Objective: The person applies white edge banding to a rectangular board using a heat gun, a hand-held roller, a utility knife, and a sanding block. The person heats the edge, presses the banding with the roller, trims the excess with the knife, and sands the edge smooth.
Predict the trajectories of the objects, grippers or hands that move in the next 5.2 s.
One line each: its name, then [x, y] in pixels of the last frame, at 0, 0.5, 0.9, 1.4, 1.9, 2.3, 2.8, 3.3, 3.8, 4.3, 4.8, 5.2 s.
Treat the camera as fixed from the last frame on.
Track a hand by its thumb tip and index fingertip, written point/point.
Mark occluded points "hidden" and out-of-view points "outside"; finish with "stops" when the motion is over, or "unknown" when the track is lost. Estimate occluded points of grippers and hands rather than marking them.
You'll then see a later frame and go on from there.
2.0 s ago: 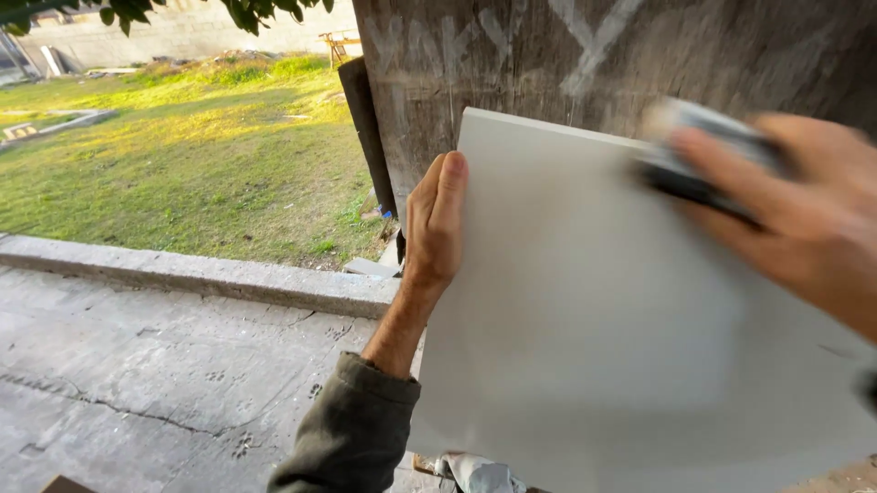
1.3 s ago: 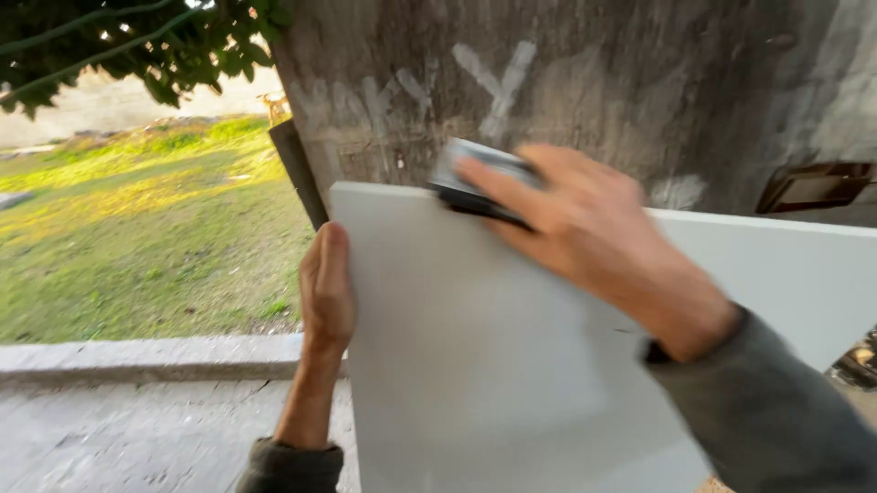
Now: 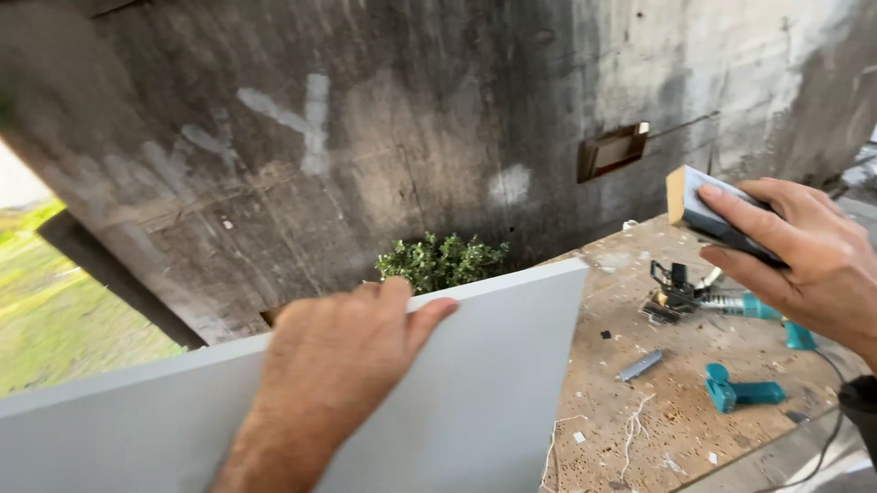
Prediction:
sanding block wrapped in gray sandpaper: [724, 216] [663, 227] [587, 276] [685, 255] [586, 281] [721, 267] [568, 248] [522, 257] [533, 255] [319, 299] [445, 248] [150, 329]
left hand: [446, 312]/[384, 322] [568, 282]/[510, 297] [440, 276]/[407, 327] [437, 283]/[402, 329] [454, 293]/[406, 324] [575, 273]/[515, 296] [411, 334]/[328, 343] [344, 346]/[255, 365] [259, 364]/[149, 395] [236, 344]/[139, 359] [70, 375]/outside [57, 386]/outside
right hand: [706, 255]/[699, 191] [668, 265]/[640, 196] [586, 327]/[572, 268] [663, 285]/[669, 239] [588, 290]/[572, 280] [702, 288]/[710, 262] [591, 253]/[543, 241] [535, 266]/[489, 253] [548, 266]/[516, 246] [327, 309]/[295, 286] [450, 261]/[434, 244] [146, 345]/[129, 328]

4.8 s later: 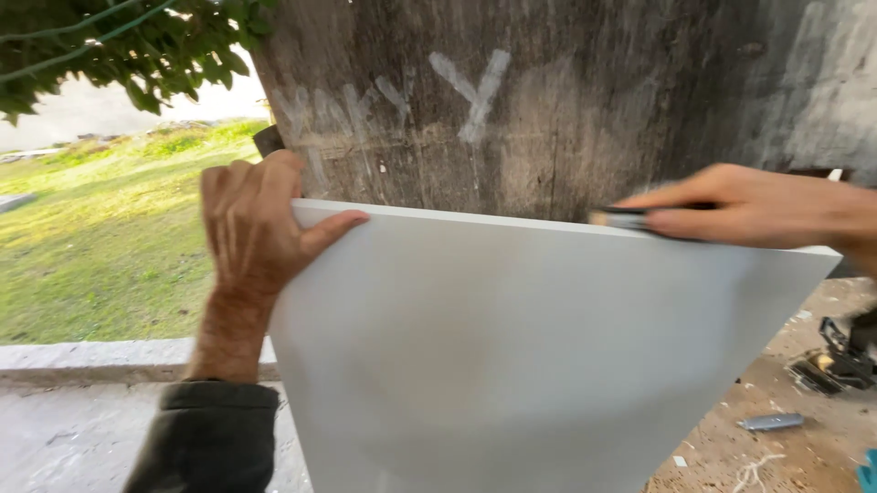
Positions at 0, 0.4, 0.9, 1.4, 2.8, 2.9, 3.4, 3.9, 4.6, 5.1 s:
sanding block wrapped in gray sandpaper: [644, 218] [420, 201] [401, 203] [434, 200] [550, 239] [614, 252] [805, 277] outside [787, 197] [743, 227]
left hand: [358, 219]/[296, 195] [348, 225]/[262, 198] [338, 229]/[336, 229] [338, 231]/[333, 231] [322, 253]/[260, 200] [325, 264]/[296, 205] [570, 262]/[545, 247] [784, 298]/[760, 276] [760, 199]/[745, 193] [714, 224]/[667, 166]
right hand: [649, 229]/[629, 214] [422, 208]/[401, 199] [399, 211]/[378, 196] [436, 207]/[426, 200] [557, 245]/[528, 238] [626, 260]/[587, 249] [825, 292]/[768, 275] outside outside/[770, 149] [778, 243]/[693, 226]

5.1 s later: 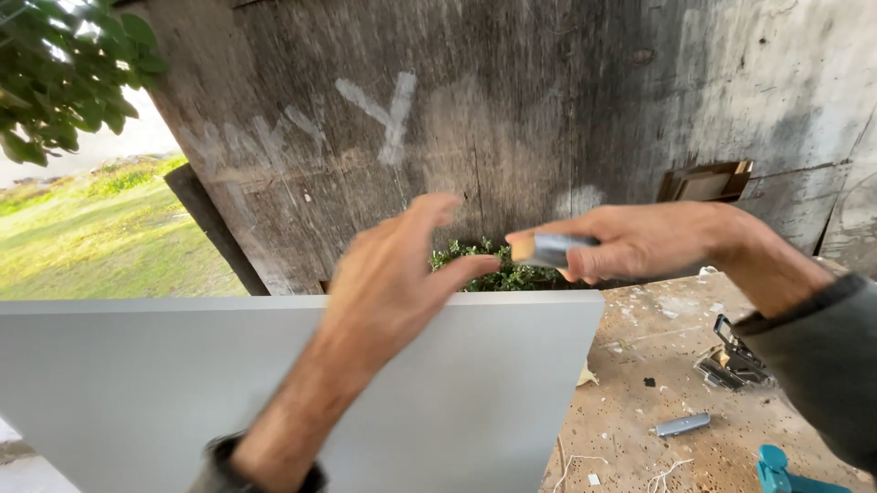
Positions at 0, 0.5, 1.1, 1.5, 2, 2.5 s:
sanding block wrapped in gray sandpaper: [559, 251] [557, 287] [259, 275] [121, 284] [264, 289] [477, 304]
left hand: [491, 266]/[450, 205] [200, 355]/[135, 274] [160, 324]/[160, 303] [159, 333]/[166, 313] [256, 337]/[131, 245] [330, 357]/[265, 352]
right hand: [577, 270]/[527, 247] [546, 315]/[517, 278] [224, 323]/[234, 277] [87, 327]/[158, 305] [260, 336]/[247, 281] [474, 363]/[441, 294]

